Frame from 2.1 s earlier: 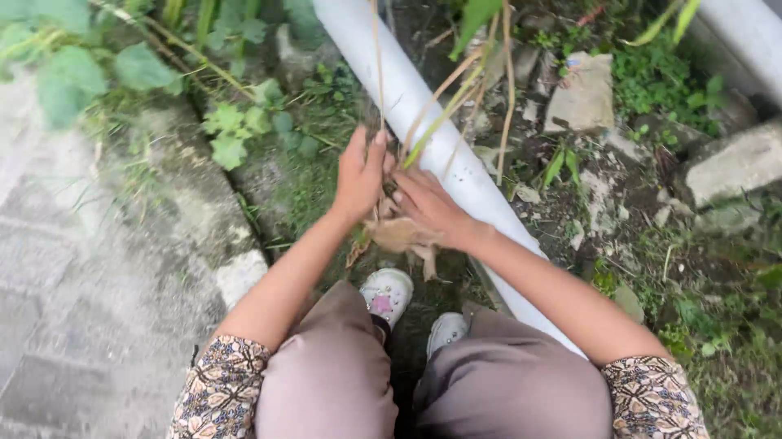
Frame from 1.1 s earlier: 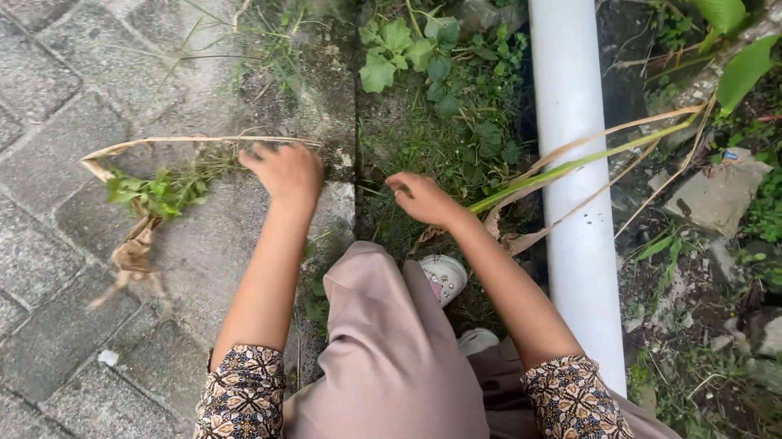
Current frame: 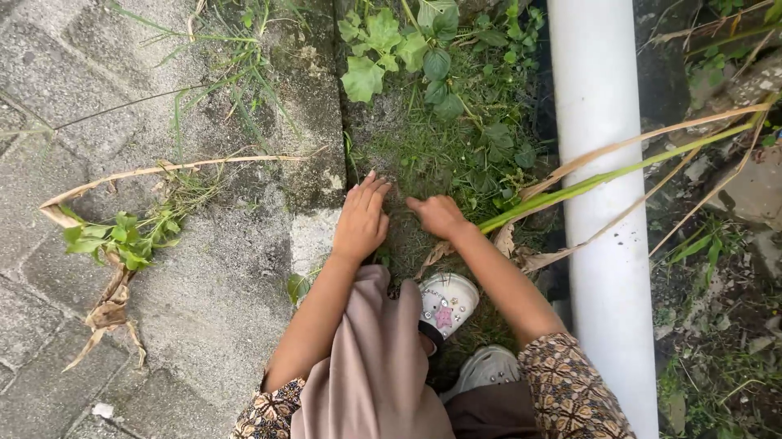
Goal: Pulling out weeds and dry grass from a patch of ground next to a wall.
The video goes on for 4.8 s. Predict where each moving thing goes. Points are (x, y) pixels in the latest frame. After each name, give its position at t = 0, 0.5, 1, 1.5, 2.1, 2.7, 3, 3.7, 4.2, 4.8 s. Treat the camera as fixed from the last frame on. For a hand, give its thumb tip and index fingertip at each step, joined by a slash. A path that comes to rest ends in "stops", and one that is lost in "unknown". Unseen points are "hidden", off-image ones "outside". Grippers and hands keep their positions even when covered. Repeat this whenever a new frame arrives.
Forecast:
clump of green grass and weeds: (422, 189) (446, 181) (468, 180) (443, 217) (444, 210) (245, 216) (222, 226) stops
broad-leaved green vine: (436, 71) (436, 71) (436, 71) (389, 96) (391, 92) (355, 99) (372, 106) (385, 103) (423, 88) (431, 87)
left hand: (383, 214)/(387, 183) (386, 212)/(394, 185) (380, 220)/(389, 195) (387, 220)/(394, 194) (389, 218)/(393, 193) (389, 208)/(378, 186) (390, 232)/(385, 222) (387, 221)/(394, 199) (386, 222)/(394, 201) (382, 222)/(386, 192)
right hand: (421, 210)/(407, 201) (431, 211)/(438, 205) (462, 184)/(464, 180) (400, 235)/(412, 190) (442, 224)/(431, 205) (265, 256)/(283, 171) (374, 214)/(366, 190) (487, 178)/(485, 170) (446, 207)/(498, 170) (398, 163)/(399, 153)

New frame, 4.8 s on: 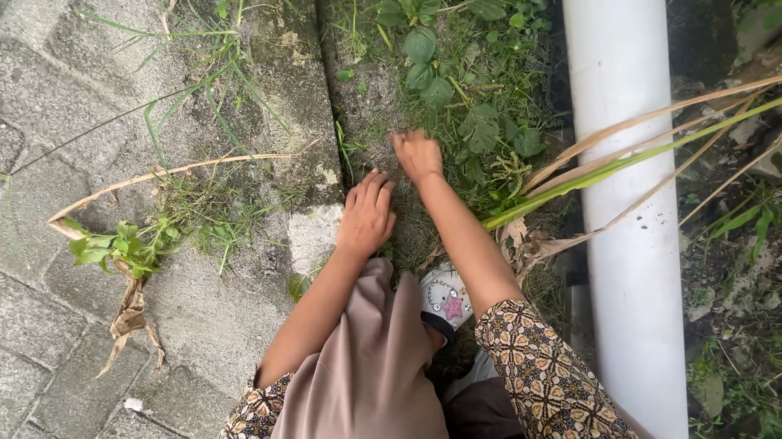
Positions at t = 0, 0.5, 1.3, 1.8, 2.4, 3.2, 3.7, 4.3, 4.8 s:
small tuft of grass: (409, 132) (414, 164) (427, 155) (217, 197) hidden hidden hidden hidden hidden
handful of thin green grass: hidden hidden hidden (444, 170) (445, 183) (425, 181) (440, 185) (435, 187) (460, 234)
left hand: (388, 211)/(391, 180) (389, 211)/(390, 206) (389, 209)/(391, 203) (400, 223)/(399, 205) (399, 213)/(394, 211) (399, 220)/(393, 216) (401, 215)/(396, 212) (404, 220)/(400, 217) (404, 213)/(403, 210)
right hand: (406, 145)/(406, 134) (383, 170)/(377, 159) (423, 151)/(418, 156) (352, 191)/(352, 143) (446, 202)/(443, 193) (423, 188)/(396, 163) (446, 199)/(425, 184) (427, 207)/(421, 199) (459, 241)/(464, 233)

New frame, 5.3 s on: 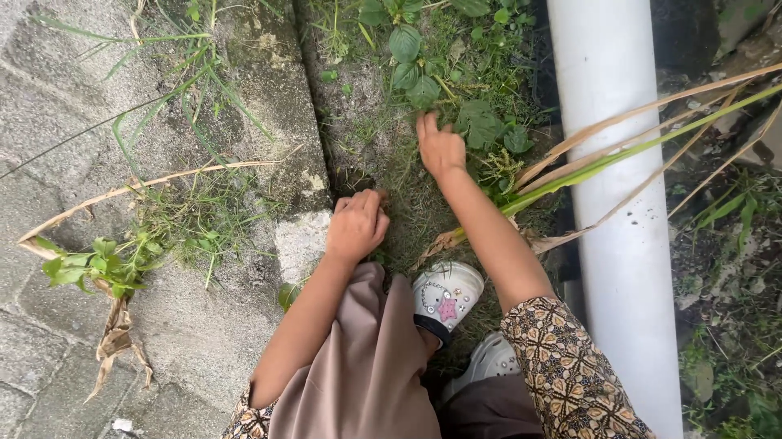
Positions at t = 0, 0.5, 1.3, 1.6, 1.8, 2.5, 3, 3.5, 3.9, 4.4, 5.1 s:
handful of thin green grass: (430, 124) (423, 207) (431, 126) (412, 216) (401, 184) (414, 207) (405, 160) (384, 132) (132, 237) (167, 222) (167, 222)
left hand: (381, 211)/(380, 197) (382, 216)/(383, 200) (385, 215)/(386, 200) (386, 215)/(386, 199) (383, 213)/(384, 198) (384, 212)/(386, 197) (380, 210)/(384, 196) (383, 218)/(385, 212) (381, 216)/(381, 207) (391, 222)/(389, 208) (565, 335)/(605, 322)
right hand: (432, 138)/(425, 108) (431, 211)/(415, 206) (431, 123)/(419, 120) (415, 226)/(401, 216) (394, 189)/(385, 178) (420, 206)/(418, 206) (400, 166)/(391, 146) (383, 140)/(383, 125) (173, 280)/(141, 196) (411, 222)/(414, 192) (611, 363)/(617, 334)

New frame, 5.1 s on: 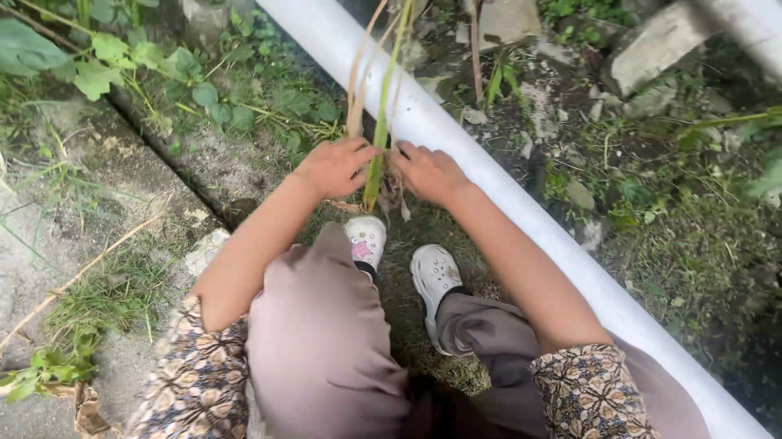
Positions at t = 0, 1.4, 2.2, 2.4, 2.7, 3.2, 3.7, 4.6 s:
wad of short grass with roots: hidden (396, 241) (421, 252) (366, 241) (343, 251) (345, 254) (348, 258) (391, 279)
left hand: (362, 174)/(378, 151) (368, 280)/(361, 259) (372, 268)/(376, 280) (373, 251)/(390, 266) (332, 245)/(339, 242) (335, 289)/(328, 280) (338, 244)/(331, 245) (393, 273)/(400, 283)
right hand: (406, 175)/(393, 154) (388, 254)/(406, 223) (417, 243)/(418, 246) (369, 234)/(365, 229) (359, 261)/(354, 240) (373, 299)/(375, 293) (341, 259)/(342, 264) (429, 243)/(427, 243)

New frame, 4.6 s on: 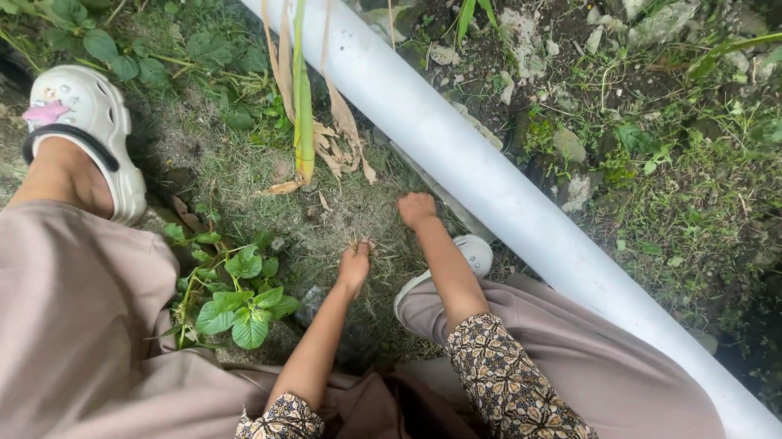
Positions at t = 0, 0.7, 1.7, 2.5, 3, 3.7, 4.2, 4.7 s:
wad of short grass with roots: (363, 248) (338, 229) (347, 228) (346, 233) (347, 235) (328, 230) (318, 228) (295, 134)
left hand: (365, 241)/(374, 251) (337, 218)/(330, 217) (352, 223)/(334, 224) (355, 230)/(357, 237) (353, 230)/(346, 230) (319, 225)/(353, 219) (301, 223)/(302, 219) (292, 126)/(314, 121)
right hand: (407, 207)/(406, 207) (363, 229)/(358, 231) (389, 219)/(387, 221) (400, 228)/(420, 236) (408, 226)/(410, 232) (338, 234)/(340, 240) (322, 243)/(322, 229) (323, 161)/(330, 142)

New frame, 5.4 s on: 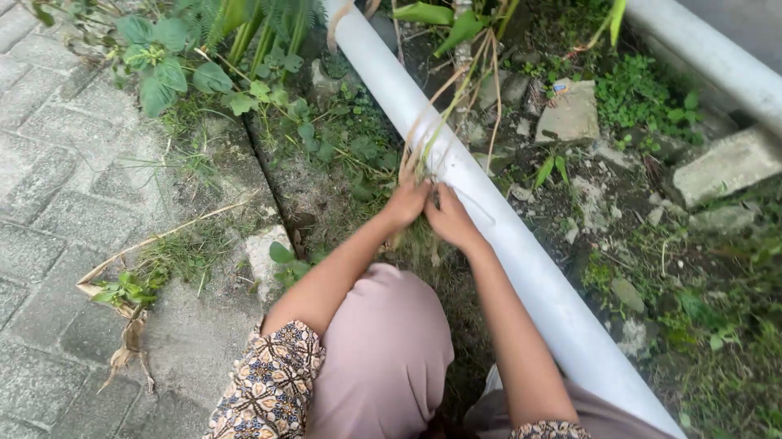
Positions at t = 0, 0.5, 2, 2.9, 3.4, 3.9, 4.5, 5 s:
wad of short grass with roots: (418, 189) (394, 199) (374, 228) (376, 229) (376, 233) (365, 223) stops
left hand: (427, 180)/(423, 168) (395, 192)/(395, 190) (379, 226)/(374, 227) (385, 227)/(380, 228) (385, 233)/(379, 229) (372, 224)/(368, 213) (364, 221)/(359, 214) (366, 220)/(365, 216)
right hand: (427, 199)/(432, 188) (413, 211)/(424, 203) (391, 256)/(395, 239) (393, 248)/(394, 228) (398, 249)/(403, 235) (407, 244)/(411, 232) (377, 249)/(376, 244) (404, 238)/(400, 224)

